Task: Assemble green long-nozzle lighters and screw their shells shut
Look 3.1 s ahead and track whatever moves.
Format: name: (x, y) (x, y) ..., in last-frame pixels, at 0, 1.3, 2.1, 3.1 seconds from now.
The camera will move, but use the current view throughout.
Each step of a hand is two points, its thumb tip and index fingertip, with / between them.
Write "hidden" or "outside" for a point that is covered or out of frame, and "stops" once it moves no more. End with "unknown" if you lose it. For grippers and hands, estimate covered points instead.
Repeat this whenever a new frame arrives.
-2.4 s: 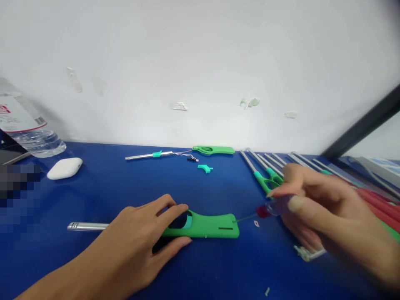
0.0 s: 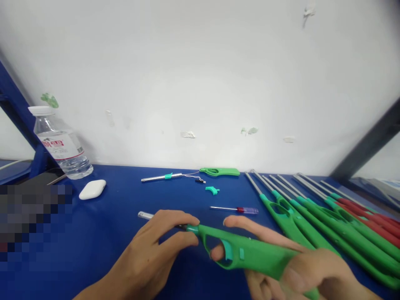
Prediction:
assembled green long-nozzle lighter: (234, 249) hidden (230, 253) (277, 226)
left hand: (173, 233)/(199, 242) (178, 235)/(195, 245) (180, 232)/(202, 223) (175, 222)/(194, 218)

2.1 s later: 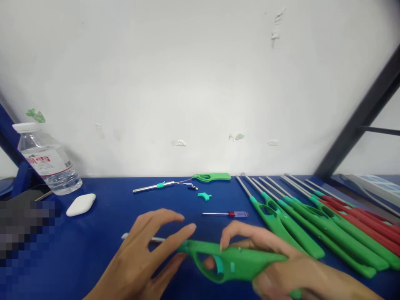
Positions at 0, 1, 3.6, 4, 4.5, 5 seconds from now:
assembled green long-nozzle lighter: (222, 259) (267, 227) (251, 215) stops
green lighter shell half with inner ribs: (212, 178) (212, 178) (212, 178) (212, 178) (212, 178) (208, 191)
green lighter shell cover half: (214, 176) (214, 176) (214, 176) (214, 176) (210, 176) (206, 188)
left hand: (169, 242)/(191, 232) (165, 232)/(183, 226) unknown
right hand: (261, 292)/(223, 245) (264, 216)/(257, 220) (246, 209)/(240, 216) unknown

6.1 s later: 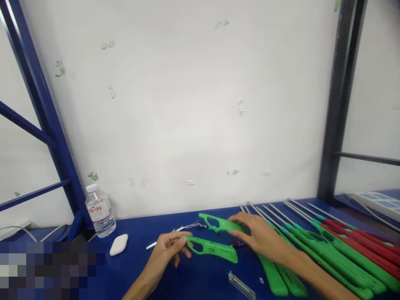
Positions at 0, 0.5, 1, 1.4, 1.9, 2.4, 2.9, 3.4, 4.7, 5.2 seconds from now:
green lighter shell half with inner ribs: (212, 248) (202, 262) (204, 279) (202, 282) (207, 272) stops
green lighter shell cover half: (225, 225) (239, 229) (234, 230) stops
metal nozzle with teal collar and igniter wires: (174, 232) (174, 232) (176, 235) (173, 236) (172, 231) (173, 259) (174, 267) (175, 277) (177, 276) (178, 274)
left hand: (189, 236)/(192, 238) (182, 249)/(184, 244) (178, 241)/(178, 233) (178, 238)/(178, 229) (180, 232)/(180, 225) (178, 260)/(176, 262) (181, 266)/(178, 269) (181, 276)/(174, 277) (184, 274)/(181, 276) (185, 275)/(185, 274)
right hand: (231, 232)/(228, 224) (241, 229)/(237, 217) (228, 252)/(224, 250) (225, 292)/(219, 293) (231, 278)/(227, 280) (229, 277)/(226, 273) stops

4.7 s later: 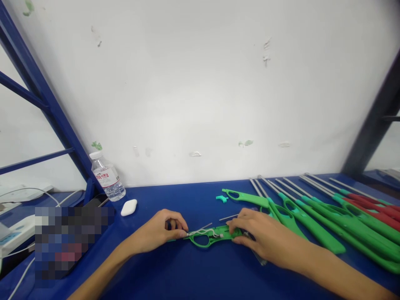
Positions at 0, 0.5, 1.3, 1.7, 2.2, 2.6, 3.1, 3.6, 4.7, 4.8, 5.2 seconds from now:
green lighter shell half with inner ribs: (214, 236) (214, 235) (215, 246) (216, 250) (223, 246) (223, 246) (223, 246) (223, 246) (213, 252) stops
metal nozzle with teal collar and igniter wires: (181, 236) (182, 234) (185, 245) (185, 248) (184, 248) (178, 252) (175, 251) (176, 252) (145, 252) stops
teal plastic trigger: (222, 198) (222, 198) (222, 198) (222, 198) (222, 198) (222, 198) (222, 198) (223, 201) (207, 229) (205, 229) (207, 245)
left hand: (189, 234)/(186, 236) (189, 235)/(189, 234) (194, 247)/(193, 247) (195, 251)/(192, 248) (195, 249)/(193, 247) (195, 242)/(194, 248) (195, 238)/(193, 246) (195, 237)/(193, 246) (198, 237)/(212, 225) (197, 240)/(211, 236) (194, 244)/(211, 235)
right hand: (236, 238)/(231, 238) (235, 239)/(232, 238) (224, 247)/(225, 251) (225, 242)/(227, 250) (252, 215)/(254, 218) (251, 204)/(245, 206) (233, 212)/(223, 202) (229, 217)/(220, 208) (219, 248)/(203, 240) (219, 251)/(203, 242) (220, 233)/(209, 258)

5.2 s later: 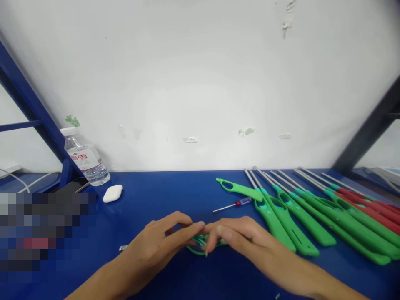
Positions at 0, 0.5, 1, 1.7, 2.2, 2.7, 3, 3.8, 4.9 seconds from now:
green lighter shell half with inner ribs: (209, 245) (211, 243) (211, 244) (211, 244) (211, 244) (213, 246) (214, 246) (216, 245) (219, 246)
left hand: (184, 237)/(205, 228) (186, 233)/(198, 230) (190, 237)/(201, 240) (193, 238)/(198, 245) (192, 241)/(192, 250) (192, 241)/(190, 252) (192, 241)/(190, 251) (190, 235)/(191, 245) (194, 236)/(191, 241)
right hand: (217, 229)/(203, 257) (216, 247)/(213, 241) (214, 240)/(215, 243) (211, 247)/(212, 244) (210, 243)/(212, 237) (211, 236)/(215, 237) (212, 235)/(216, 236) (213, 229)/(214, 235) (211, 236)/(214, 237)

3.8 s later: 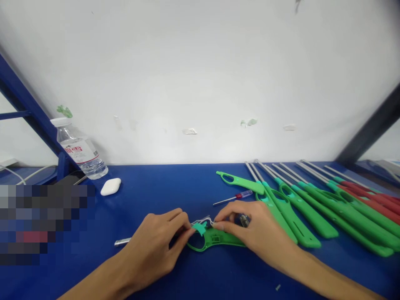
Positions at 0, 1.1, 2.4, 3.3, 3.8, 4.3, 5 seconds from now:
metal nozzle with teal collar and igniter wires: (124, 242) (125, 240) (169, 206) stops
left hand: (190, 228)/(190, 238) (193, 229)/(190, 234) (194, 226)/(196, 232) (187, 226)/(200, 229) (190, 222)/(200, 224) (189, 219)/(197, 225) (192, 225)/(202, 227)
right hand: (213, 222)/(214, 228) (211, 229)/(214, 231) (216, 235)/(211, 237) (216, 233)/(210, 234) (218, 232)/(209, 235) (216, 232)/(208, 235) (215, 235)/(210, 238)

